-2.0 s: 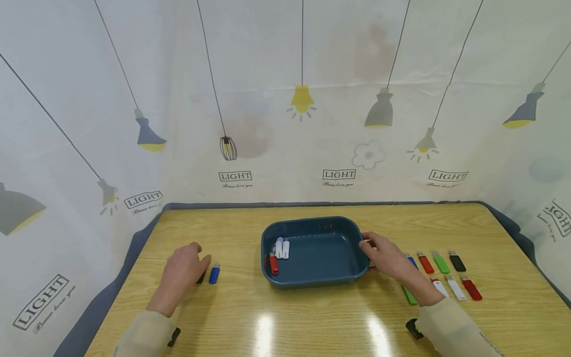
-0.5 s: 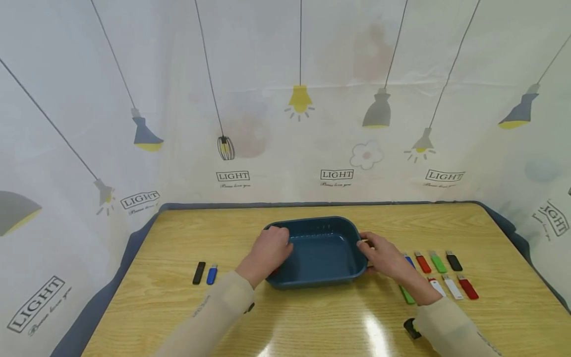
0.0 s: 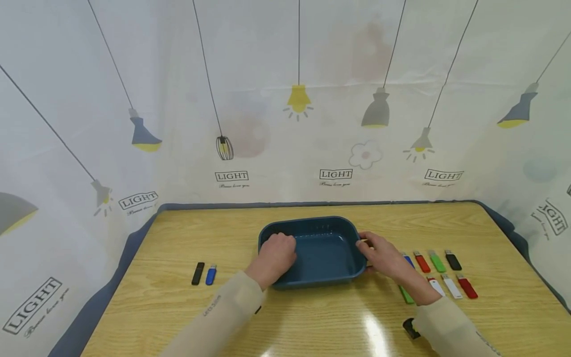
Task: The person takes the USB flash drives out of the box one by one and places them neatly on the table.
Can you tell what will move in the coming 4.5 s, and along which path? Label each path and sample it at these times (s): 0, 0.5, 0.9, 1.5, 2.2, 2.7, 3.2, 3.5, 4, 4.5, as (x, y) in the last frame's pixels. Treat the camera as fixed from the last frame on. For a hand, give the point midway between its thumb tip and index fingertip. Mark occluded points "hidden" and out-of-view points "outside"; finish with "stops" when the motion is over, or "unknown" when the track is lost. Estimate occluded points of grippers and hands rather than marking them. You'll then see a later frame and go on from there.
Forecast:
white USB flash drive: (289, 250) (293, 251) (292, 252) (293, 253) (295, 252) (293, 245) (278, 240) (262, 236) (222, 239) (197, 246)
left hand: (292, 249) (296, 249) (292, 249) (294, 250) (292, 247) (292, 242) (280, 238) (264, 235) (228, 238) (204, 245)

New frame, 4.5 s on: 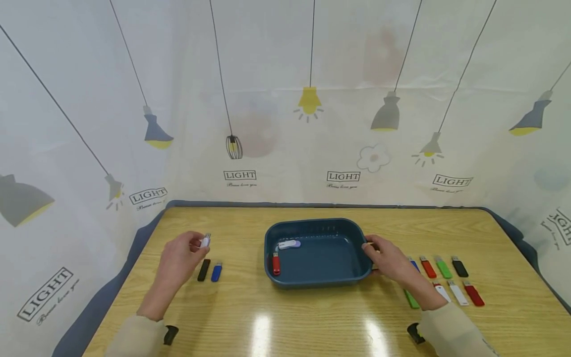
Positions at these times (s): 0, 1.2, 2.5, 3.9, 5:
white USB flash drive: (204, 243) (192, 263) hidden (192, 271) (192, 271)
left hand: (211, 242) (199, 260) (228, 236) (298, 263) (294, 254)

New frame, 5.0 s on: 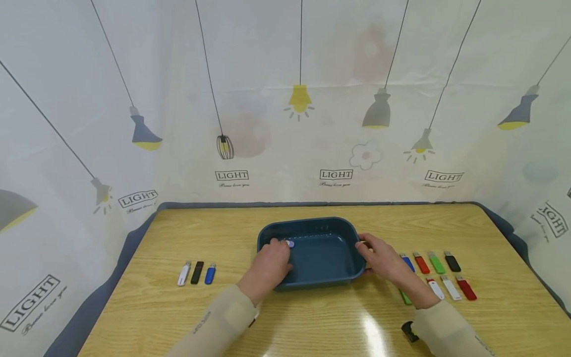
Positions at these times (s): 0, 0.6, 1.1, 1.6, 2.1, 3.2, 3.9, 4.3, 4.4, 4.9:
red USB flash drive: hidden hidden (291, 256) (282, 248) (262, 240) (189, 244) (172, 265) (170, 271) stops
left hand: (288, 254) (285, 253) (287, 252) (284, 247) (266, 239) (197, 245) (179, 258) (178, 263) stops

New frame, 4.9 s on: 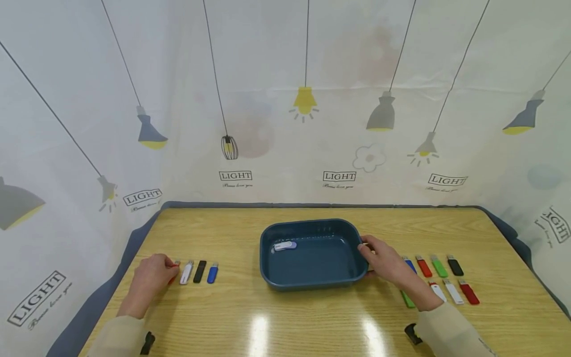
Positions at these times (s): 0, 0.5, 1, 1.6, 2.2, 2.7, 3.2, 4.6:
white and lavender USB flash drive: (285, 245) (285, 245) (285, 245) (285, 245) (285, 245) (293, 246) (294, 246) (282, 230)
left hand: (180, 264) (189, 249) (229, 233) (282, 238) (291, 241) (294, 241) (295, 242) (285, 228)

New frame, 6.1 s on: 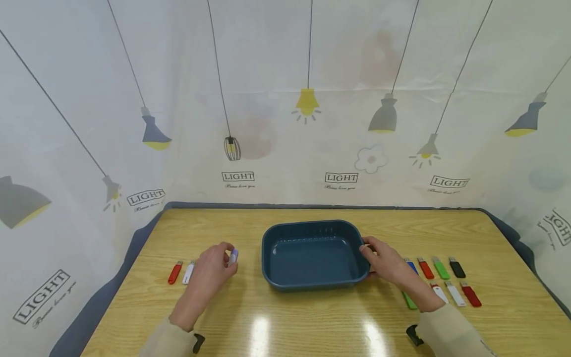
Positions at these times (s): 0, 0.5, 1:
white and lavender USB flash drive: (233, 257) (232, 269) hidden

